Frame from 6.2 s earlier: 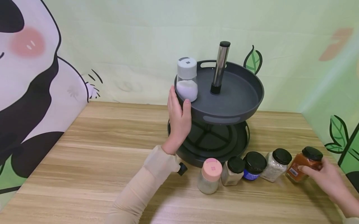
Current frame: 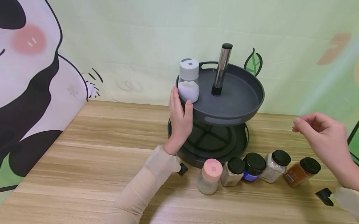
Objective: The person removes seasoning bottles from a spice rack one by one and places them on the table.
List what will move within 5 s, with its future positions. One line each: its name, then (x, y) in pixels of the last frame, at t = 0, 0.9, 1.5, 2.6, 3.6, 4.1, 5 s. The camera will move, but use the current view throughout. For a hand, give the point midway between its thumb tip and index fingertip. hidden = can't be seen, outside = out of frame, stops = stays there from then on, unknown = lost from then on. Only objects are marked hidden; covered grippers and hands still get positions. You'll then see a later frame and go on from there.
right hand: (284, 122) (267, 113) (251, 106) (229, 101) (213, 96) (207, 96) (203, 88)

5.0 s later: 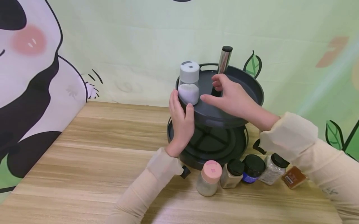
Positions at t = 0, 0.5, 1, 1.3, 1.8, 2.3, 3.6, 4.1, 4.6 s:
salt bottle with white cap: (189, 83) (191, 85) (193, 87) (195, 88) (194, 88) (195, 88) (204, 92) (204, 92) hidden
left hand: (181, 98) (183, 100) (188, 103) (186, 104) (174, 91) (177, 89) (182, 98) (181, 98) unknown
right hand: (203, 90) (199, 86) (197, 86) (196, 86) (194, 88) (194, 89) (197, 95) (197, 95) unknown

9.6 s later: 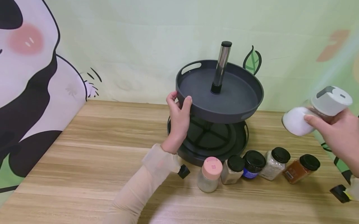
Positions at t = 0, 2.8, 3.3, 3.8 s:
salt bottle with white cap: (316, 111) hidden (343, 154) (338, 159)

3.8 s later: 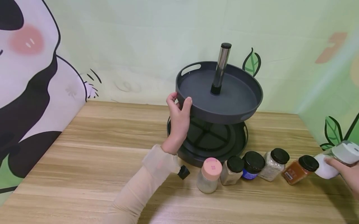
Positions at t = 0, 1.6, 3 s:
salt bottle with white cap: (337, 160) (327, 168) hidden
right hand: (322, 149) (312, 160) unknown

